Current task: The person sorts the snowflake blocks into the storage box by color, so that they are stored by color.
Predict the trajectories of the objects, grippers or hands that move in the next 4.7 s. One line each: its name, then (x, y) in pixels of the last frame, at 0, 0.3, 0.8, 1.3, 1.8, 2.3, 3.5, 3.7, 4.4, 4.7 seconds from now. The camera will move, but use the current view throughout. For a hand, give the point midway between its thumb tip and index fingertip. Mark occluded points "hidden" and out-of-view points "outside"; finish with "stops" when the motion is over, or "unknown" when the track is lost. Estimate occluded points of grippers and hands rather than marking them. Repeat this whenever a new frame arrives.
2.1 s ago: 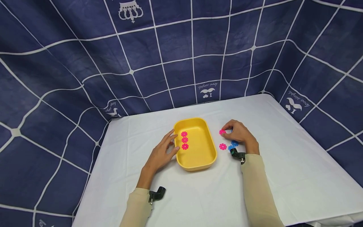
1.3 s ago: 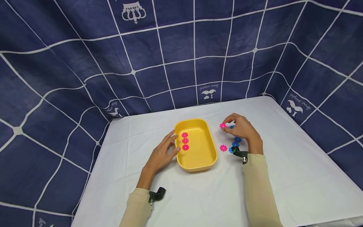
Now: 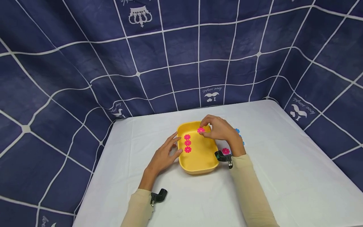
pink snowflake block: (201, 131) (194, 134) (187, 138) (188, 139) (186, 144) (185, 150) (186, 156) stops
right hand: (199, 133) (192, 136) (186, 140) (186, 142) (184, 146) (183, 153) (184, 159) (184, 157) (183, 147) (183, 146)

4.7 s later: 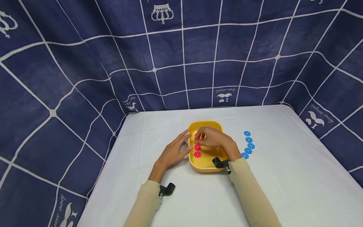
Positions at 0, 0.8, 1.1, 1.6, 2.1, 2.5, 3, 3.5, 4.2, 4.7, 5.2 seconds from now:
pink snowflake block: hidden hidden (237, 152) (237, 152) (237, 152) (237, 152) (237, 152) (237, 151) (235, 147) (233, 138) (230, 134)
right hand: (194, 144) (201, 139) (209, 137) (223, 133) (235, 131) (236, 135) (237, 146) (236, 153) (235, 149) (233, 140) (229, 136)

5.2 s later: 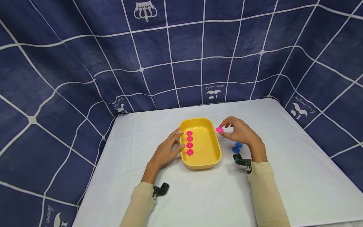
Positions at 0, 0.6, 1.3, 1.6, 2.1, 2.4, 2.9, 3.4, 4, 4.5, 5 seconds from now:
pink snowflake block: (220, 130) (198, 138) (187, 143) (187, 146) (186, 154) (188, 156) (190, 160) stops
right hand: (219, 132) (197, 140) (186, 144) (185, 149) (184, 155) (186, 157) (188, 162) (188, 161) (186, 155) (184, 146) (187, 138)

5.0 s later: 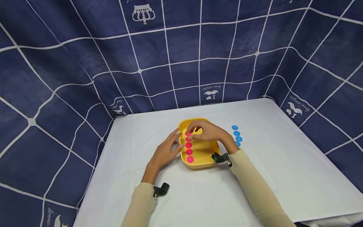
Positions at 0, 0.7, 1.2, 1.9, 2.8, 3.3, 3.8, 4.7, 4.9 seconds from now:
blue snowflake block: (235, 127) (235, 127) (235, 127) (235, 127) (235, 127) (234, 127) (233, 122) (232, 114) (228, 114)
right hand: (186, 137) (197, 127) (220, 117) (237, 117) (236, 129) (236, 128) (234, 124) (233, 115) (229, 116)

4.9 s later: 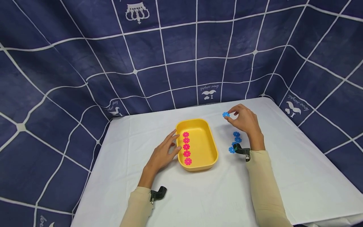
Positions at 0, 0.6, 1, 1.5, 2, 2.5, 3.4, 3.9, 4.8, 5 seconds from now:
blue snowflake block: (226, 115) (209, 117) (201, 119) (194, 124) (192, 126) (191, 130) (192, 133) stops
right hand: (227, 116) (209, 118) (200, 119) (193, 125) (191, 127) (190, 131) (191, 136) (191, 136) (189, 133) (189, 133)

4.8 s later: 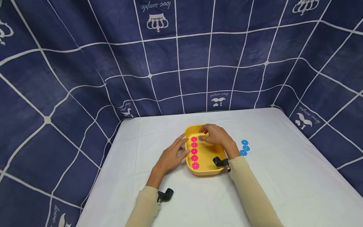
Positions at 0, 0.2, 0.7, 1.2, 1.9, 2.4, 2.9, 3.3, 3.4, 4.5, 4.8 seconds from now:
blue snowflake block: (244, 143) (244, 143) (244, 143) (244, 143) (244, 143) (244, 143) (246, 141) (246, 140) (246, 139) (247, 130) (247, 126)
right hand: (198, 137) (198, 137) (201, 134) (218, 129) (243, 128) (246, 131) (246, 140) (246, 141) (246, 140) (247, 132) (248, 127)

